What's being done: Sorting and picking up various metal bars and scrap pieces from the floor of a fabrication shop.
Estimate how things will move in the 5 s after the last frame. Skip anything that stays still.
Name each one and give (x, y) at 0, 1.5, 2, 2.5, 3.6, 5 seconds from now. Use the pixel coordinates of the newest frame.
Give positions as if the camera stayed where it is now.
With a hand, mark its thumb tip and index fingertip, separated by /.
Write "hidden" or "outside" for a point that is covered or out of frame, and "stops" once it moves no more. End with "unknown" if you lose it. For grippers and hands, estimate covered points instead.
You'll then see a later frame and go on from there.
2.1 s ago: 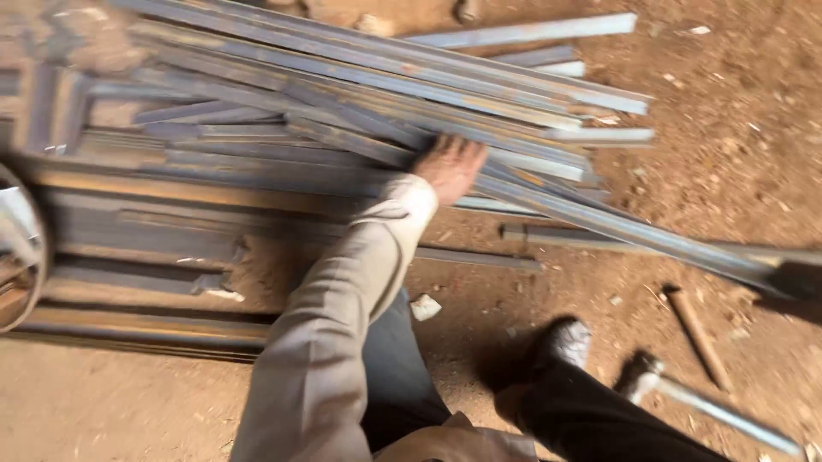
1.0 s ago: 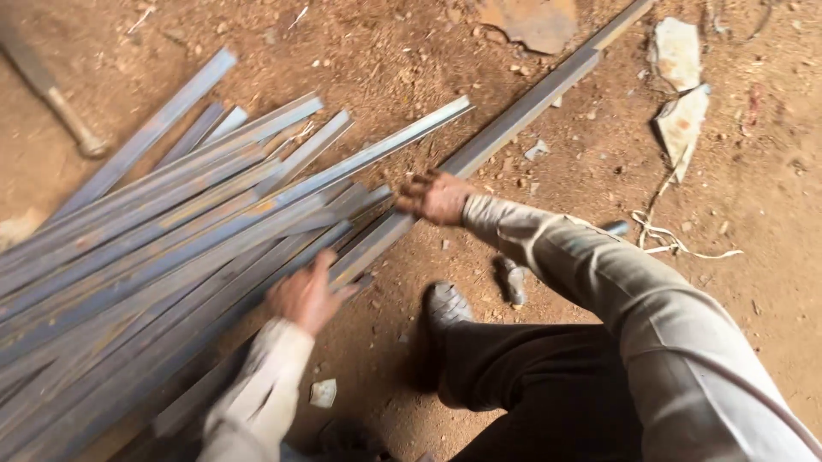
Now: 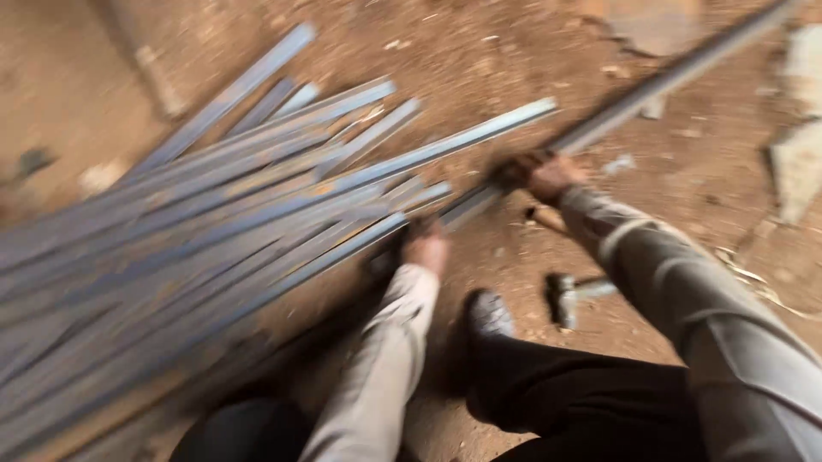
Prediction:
grey steel angle bar: (572, 141) (508, 190) hidden hidden hidden hidden
rusty blue steel angle bar: (302, 199) (510, 173) (538, 177) (525, 181) (532, 182) hidden
grey steel angle bar: hidden hidden hidden hidden (170, 306) (522, 190)
left hand: (430, 233)/(426, 217) (299, 249)/(279, 232) (411, 271)/(399, 251) (437, 237)/(433, 232) (278, 262)/(281, 253) (362, 286)/(363, 268)
right hand: (527, 183)/(506, 174) (604, 164)/(602, 145) (576, 145)/(569, 135) (518, 200)/(502, 180) (341, 242)/(325, 229) (522, 184)/(507, 168)

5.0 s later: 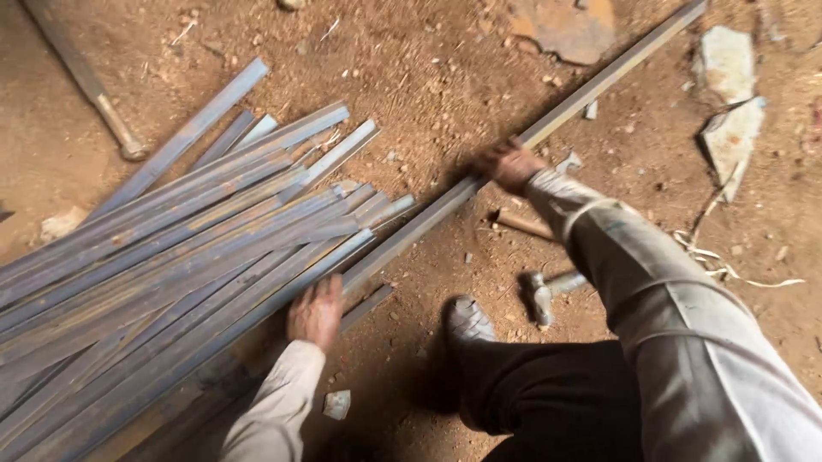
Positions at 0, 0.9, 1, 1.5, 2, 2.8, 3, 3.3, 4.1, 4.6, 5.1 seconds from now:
brownish steel angle bar: hidden (78, 335) (73, 337) (184, 314) (442, 236) (487, 179) (494, 167) (485, 167) (454, 216) (454, 216) hidden
grey steel angle bar: hidden hidden hidden hidden hidden hidden hidden hidden (122, 337) (307, 259) (388, 261)
left hand: (333, 295)/(333, 276) (350, 310)/(331, 289) (331, 308)/(307, 291) (201, 290)/(171, 269) (396, 298)/(372, 255) (366, 289)/(354, 268) (367, 276)/(363, 259) (406, 251)/(395, 235) (233, 315)/(199, 279) (230, 295)/(216, 272) (345, 295)/(333, 273)
right hand: (479, 181)/(464, 168) (314, 216)/(309, 195) (309, 201)/(309, 194) (431, 169)/(437, 170) (426, 243)/(412, 230) (494, 178)/(484, 165) (479, 200)/(463, 181) (491, 180)/(479, 171) (359, 225)/(363, 218) (510, 173)/(495, 166) (452, 205)/(436, 196)

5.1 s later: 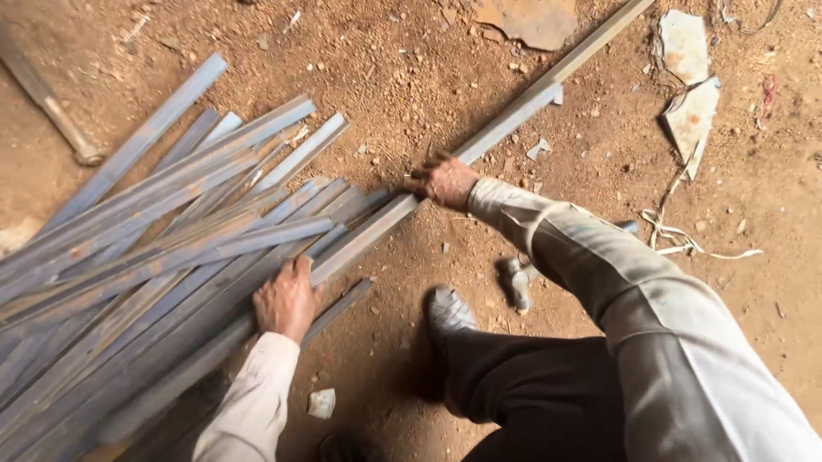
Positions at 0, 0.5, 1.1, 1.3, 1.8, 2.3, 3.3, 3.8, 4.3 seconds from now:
grey steel angle bar: (353, 244) (422, 182) (476, 138) (430, 168) (427, 172) (427, 172) hidden hidden hidden
blue-grey steel angle bar: hidden hidden hidden (47, 304) (37, 309) (70, 309) (398, 217) (438, 167) (452, 146)
left hand: (317, 284)/(303, 262) (311, 298)/(295, 278) (354, 258)/(350, 249) (311, 287)/(311, 277) (285, 296)/(260, 287) (209, 298)/(187, 270) (290, 322)/(279, 288) (304, 287)/(300, 263) (369, 238)/(363, 222)
right hand: (421, 187)/(404, 180) (435, 190)/(423, 172) (429, 182)/(437, 169) (432, 196)/(416, 165) (250, 227)/(243, 217) (261, 242)/(246, 217) (435, 177)/(424, 172) (456, 148)/(441, 144) (430, 178)/(414, 175)

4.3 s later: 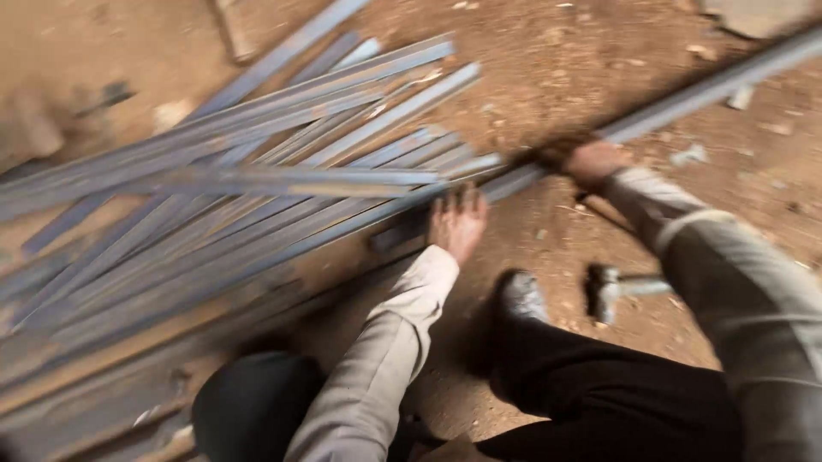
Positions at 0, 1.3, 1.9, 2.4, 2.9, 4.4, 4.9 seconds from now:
blue-grey steel angle bar: (604, 139) (627, 136) (627, 136) (627, 136) hidden hidden hidden
rusty grey steel angle bar: (218, 186) (318, 193) (392, 173) (480, 187) (544, 168) (561, 157) (561, 157)
blue-grey steel angle bar: (250, 173) (250, 173) (250, 173) (250, 173) (250, 173) (266, 176) (292, 196)
left hand: (470, 211)/(469, 193) (475, 165)/(473, 168) (297, 192)/(279, 163) (391, 229)/(383, 205) (413, 239)/(399, 214) (448, 232)/(447, 209) (290, 197)/(280, 165)
right hand: (552, 166)/(534, 157) (426, 228)/(400, 207) (543, 164)/(530, 155) (611, 142)/(610, 114) (641, 126)/(632, 111) (429, 172)/(430, 147) (412, 206)/(408, 203)

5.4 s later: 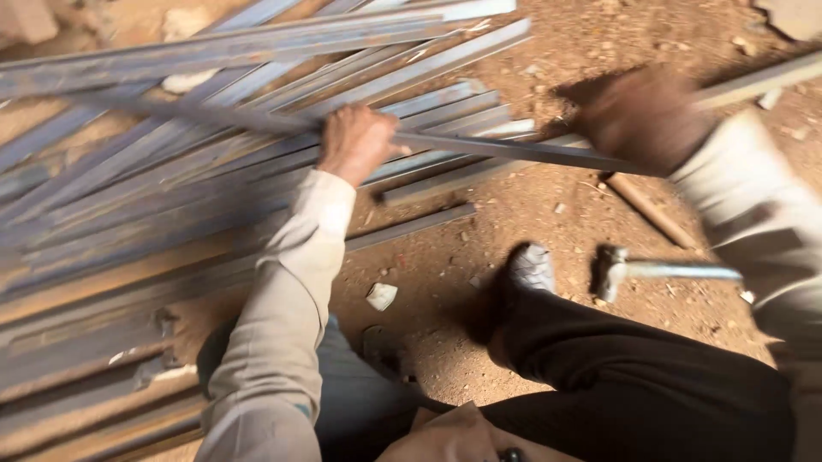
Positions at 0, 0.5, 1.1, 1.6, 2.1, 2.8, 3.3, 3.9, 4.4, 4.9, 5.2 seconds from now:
blue-grey steel angle bar: (366, 132) (540, 153) (607, 137) (610, 132) (582, 147) stops
light blue steel angle bar: (257, 36) (257, 36) (257, 36) (257, 36) (257, 36) hidden hidden (183, 65) (217, 70) (234, 73) (234, 73)
blue steel angle bar: (261, 11) (261, 11) (261, 11) (261, 11) (261, 11) (261, 11) (261, 11) (261, 11) (261, 11) (261, 11) (170, 58)
left hand: (404, 153)/(391, 135) (394, 209)/(390, 169) (441, 203)/(439, 182) (494, 178)/(486, 159) (292, 206)/(291, 203) (349, 166)/(349, 160) (357, 190)/(352, 168) (351, 185)/(343, 165) (340, 196)/(323, 173) (348, 203)/(327, 182) (356, 207)/(334, 185)
right hand: (578, 130)/(606, 133) (601, 129)/(595, 123) (659, 123)/(647, 105) (684, 108)/(675, 89) (449, 141)/(423, 132) (432, 288)/(414, 233) (485, 219)/(464, 163) (433, 90)/(417, 58) (437, 42)/(436, 38) outside outside

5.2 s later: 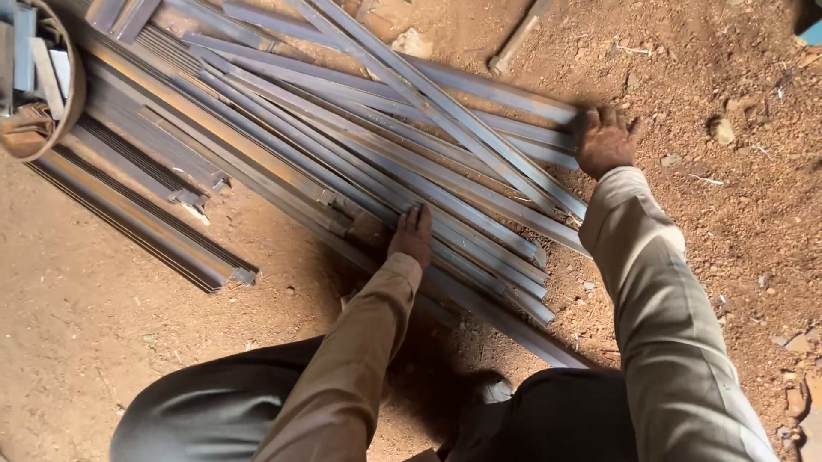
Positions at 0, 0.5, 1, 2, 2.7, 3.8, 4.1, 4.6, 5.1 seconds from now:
light blue steel angle bar: (437, 99) (410, 99) (452, 147) (687, 238) (778, 243) (721, 195) stops
dark blue steel angle bar: (405, 90) (405, 90) (405, 90) (405, 90) (405, 90) (432, 138) (435, 145) (437, 144) (438, 130)
blue steel angle bar: (417, 68) (427, 98) (427, 98) (427, 98) (427, 98) (427, 98) (427, 98) (421, 95) (389, 96)
blue-grey steel angle bar: (379, 90) (379, 90) (379, 90) (379, 90) (379, 90) (379, 90) (416, 116) (406, 118) (393, 122)
left hand: (423, 238)/(425, 212) (421, 234)/(426, 208) (469, 195)/(485, 168) (584, 186)/(610, 173) (554, 146)/(560, 126) (510, 190)/(511, 186) (510, 216)/(506, 203) (528, 237)/(517, 196) (510, 246)/(499, 208)
right hand: (590, 120)/(595, 104) (551, 171)/(560, 176) (593, 290)/(575, 265) (768, 297)/(771, 264) (778, 285)/(812, 263) (560, 230)/(560, 200) (552, 179)/(554, 157) (523, 151)/(533, 120) (522, 174)/(527, 151)

